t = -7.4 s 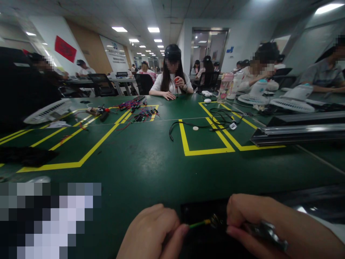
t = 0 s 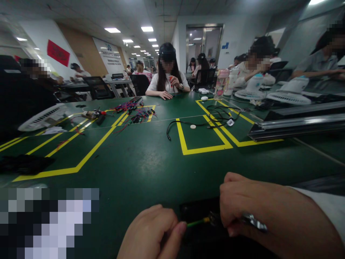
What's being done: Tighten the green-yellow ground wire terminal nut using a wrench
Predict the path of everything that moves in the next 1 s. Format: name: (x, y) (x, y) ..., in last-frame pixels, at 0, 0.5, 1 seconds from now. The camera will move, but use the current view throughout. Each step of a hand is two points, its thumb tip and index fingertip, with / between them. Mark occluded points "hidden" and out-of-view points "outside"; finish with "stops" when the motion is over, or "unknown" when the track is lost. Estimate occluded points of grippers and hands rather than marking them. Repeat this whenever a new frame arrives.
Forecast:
silver open-end wrench: (244, 219) (246, 194) (246, 217)
right hand: (207, 226)/(217, 223) (226, 197)/(233, 208) (227, 217)/(235, 229)

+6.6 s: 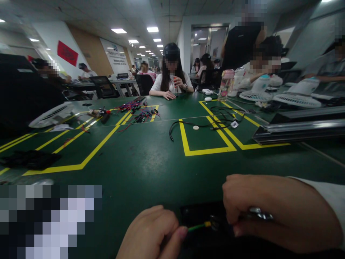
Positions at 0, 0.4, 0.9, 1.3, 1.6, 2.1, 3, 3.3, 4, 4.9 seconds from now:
silver open-end wrench: (248, 215) (261, 224) (254, 224) (250, 221) (246, 212) (258, 223) (246, 216) (256, 199) (254, 226) (249, 211)
right hand: (234, 219)/(240, 229) (233, 223)/(247, 231) (233, 226)/(242, 236) (234, 224)/(241, 238) (232, 217)/(240, 226) (235, 225)/(246, 235) (231, 225)/(238, 236) (232, 211)/(246, 219) (210, 219)/(222, 216) (232, 221)/(243, 227)

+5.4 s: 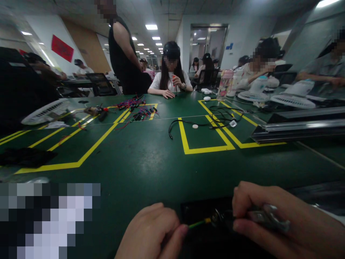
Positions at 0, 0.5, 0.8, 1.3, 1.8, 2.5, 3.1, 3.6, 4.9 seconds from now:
silver open-end wrench: (254, 217) (252, 217) (252, 218) (253, 215) (256, 215) (253, 222) (250, 222) (261, 206) (253, 226)
right hand: (205, 208)/(220, 203) (230, 218)/(240, 228) (231, 221)/(241, 232) (233, 224)/(245, 228) (228, 215)/(241, 223) (230, 218)/(241, 230) (217, 225)/(230, 225) (235, 216)/(254, 225) (235, 219)/(239, 232)

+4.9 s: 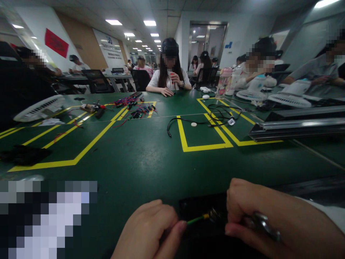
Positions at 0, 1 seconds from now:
right hand: (232, 215)/(237, 227) (216, 216)/(238, 218)

